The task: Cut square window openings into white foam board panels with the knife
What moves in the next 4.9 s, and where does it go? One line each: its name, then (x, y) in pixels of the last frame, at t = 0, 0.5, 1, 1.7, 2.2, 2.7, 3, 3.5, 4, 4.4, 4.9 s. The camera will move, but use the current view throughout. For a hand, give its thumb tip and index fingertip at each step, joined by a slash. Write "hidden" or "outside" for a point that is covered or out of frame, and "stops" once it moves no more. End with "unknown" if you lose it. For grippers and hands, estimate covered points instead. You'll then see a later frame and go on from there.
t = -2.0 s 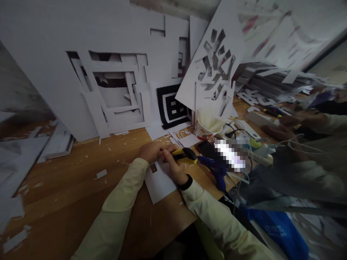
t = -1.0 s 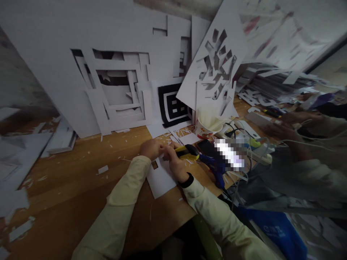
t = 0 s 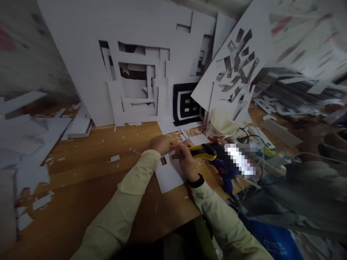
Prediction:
yellow and black utility knife: (196, 150) (196, 150) (196, 148) (196, 145) (195, 145) (197, 148) (236, 159) (209, 145) (199, 145) (197, 146) (194, 163)
small white foam board panel with a square window: (170, 170) (170, 170) (171, 169) (172, 169) (172, 168) (176, 172) (178, 172) (163, 172) (162, 170) (153, 157) (152, 155)
right hand: (179, 142)/(184, 154) (178, 143)/(185, 154) (177, 141)/(185, 152) (177, 141)/(187, 150) (177, 141)/(186, 151) (185, 140)/(190, 152) (220, 143)/(214, 156) (216, 137)/(197, 135) (194, 135)/(188, 129) (186, 135)/(185, 133) (176, 150)/(176, 149)

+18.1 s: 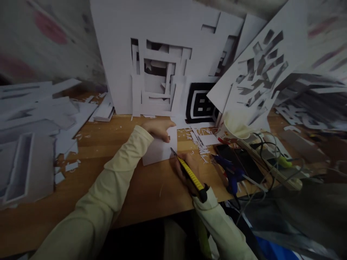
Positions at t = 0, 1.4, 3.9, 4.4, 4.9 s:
yellow and black utility knife: (190, 175) (187, 177) hidden (187, 189) (188, 193)
small white foam board panel with a square window: (160, 145) (161, 147) (187, 153) (182, 146) (156, 121)
left hand: (167, 141)/(175, 133) (167, 143)/(173, 138) (181, 165)/(188, 153) (178, 143)/(183, 147) (160, 113)/(153, 109)

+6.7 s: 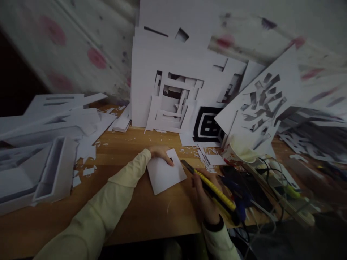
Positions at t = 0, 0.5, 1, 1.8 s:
yellow and black utility knife: (210, 188) (200, 197) (197, 199) (200, 198)
right hand: (195, 174)/(194, 171) (186, 183)/(185, 179) (185, 184)/(182, 179) (187, 184)/(186, 179)

